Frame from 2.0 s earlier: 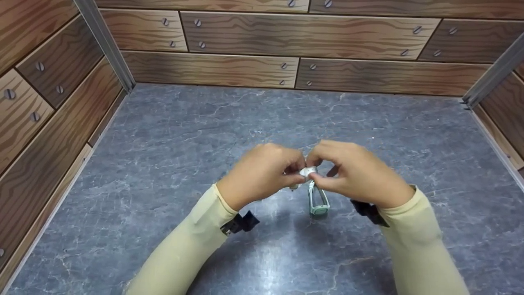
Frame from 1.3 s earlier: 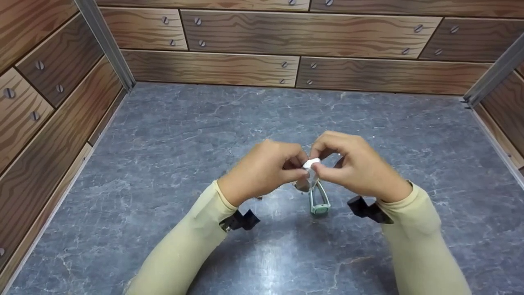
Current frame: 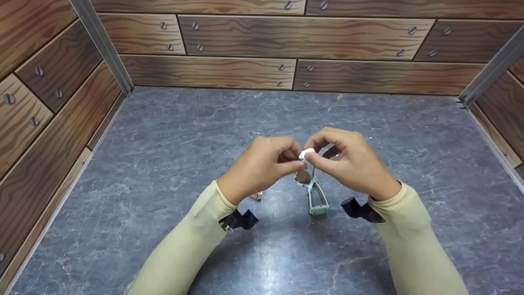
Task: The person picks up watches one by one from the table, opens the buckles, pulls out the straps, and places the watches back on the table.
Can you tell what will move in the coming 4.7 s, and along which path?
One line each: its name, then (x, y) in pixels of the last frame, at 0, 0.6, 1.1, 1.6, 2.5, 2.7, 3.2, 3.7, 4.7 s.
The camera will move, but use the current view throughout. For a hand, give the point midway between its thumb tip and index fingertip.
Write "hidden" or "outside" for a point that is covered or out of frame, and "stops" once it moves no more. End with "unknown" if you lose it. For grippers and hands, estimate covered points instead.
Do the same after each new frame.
left hand: (312, 167) (313, 163) (314, 168) (312, 163) (315, 166) (315, 159) (314, 165) (312, 168) (315, 157)

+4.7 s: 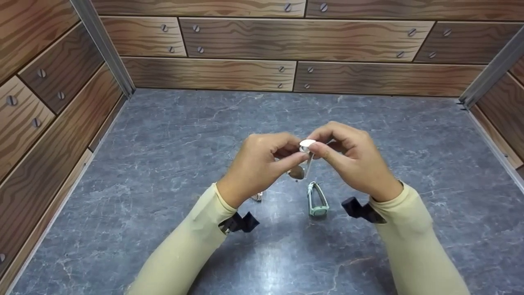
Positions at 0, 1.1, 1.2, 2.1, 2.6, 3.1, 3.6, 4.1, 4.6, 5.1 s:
white wristwatch: (302, 161) (301, 159) (301, 159) (303, 155) (304, 155) (305, 155) (300, 159) (296, 168) (298, 168) (295, 171)
left hand: (314, 158) (315, 155) (314, 155) (314, 151) (314, 149) (309, 149) (304, 155) (298, 166) (303, 167) (304, 165)
right hand: (315, 150) (319, 151) (319, 150) (318, 145) (321, 140) (318, 143) (308, 148) (301, 157) (304, 164) (306, 158)

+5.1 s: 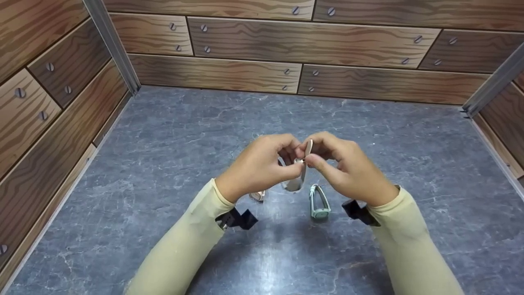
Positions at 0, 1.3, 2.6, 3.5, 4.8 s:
white wristwatch: (299, 173) (295, 177) (307, 163) (305, 162) (310, 156)
left hand: (309, 167) (309, 171) (312, 151) (313, 153) (300, 134)
right hand: (310, 160) (309, 161) (315, 154) (311, 153) (325, 147)

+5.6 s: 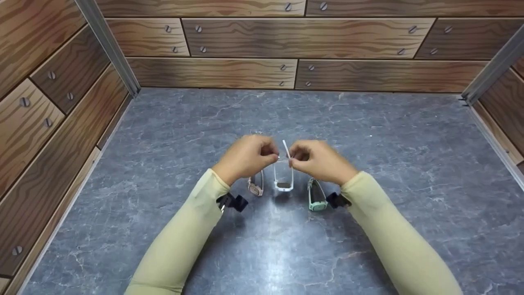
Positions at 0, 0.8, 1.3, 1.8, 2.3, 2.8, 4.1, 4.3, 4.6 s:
mint green wristwatch: (317, 197) (317, 197) (317, 194) (318, 186) (319, 168) (317, 165) (297, 133) stops
left hand: (285, 161) (283, 151) (296, 146) (290, 144) (290, 140) (289, 140) (293, 132) (300, 135) (306, 142)
right hand: (295, 165) (323, 179) (321, 183) (320, 175) (323, 159) (324, 157) (314, 130) (311, 132) (311, 134)

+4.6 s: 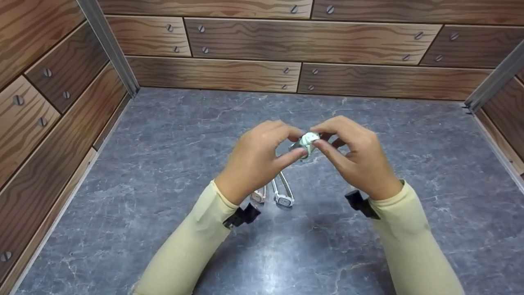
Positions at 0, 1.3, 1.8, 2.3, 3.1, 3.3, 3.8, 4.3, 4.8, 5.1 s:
mint green wristwatch: (307, 145) (309, 170) (312, 171) (309, 170) (309, 158) (307, 161) (313, 160) (312, 171) stops
left hand: (313, 150) (318, 163) (318, 160) (317, 161) (320, 162) (318, 162) (320, 164) (323, 169) (323, 159) (320, 164)
right hand: (318, 142) (318, 158) (320, 157) (322, 160) (321, 158) (317, 158) (325, 162) (328, 165) (322, 160) (321, 163)

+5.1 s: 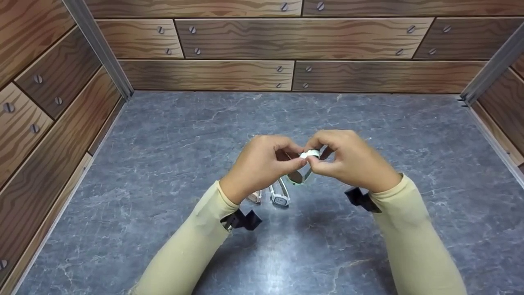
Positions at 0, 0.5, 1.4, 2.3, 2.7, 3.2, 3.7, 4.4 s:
left hand: (313, 162) (311, 163) (308, 166) (306, 173) (304, 179) (307, 163) stops

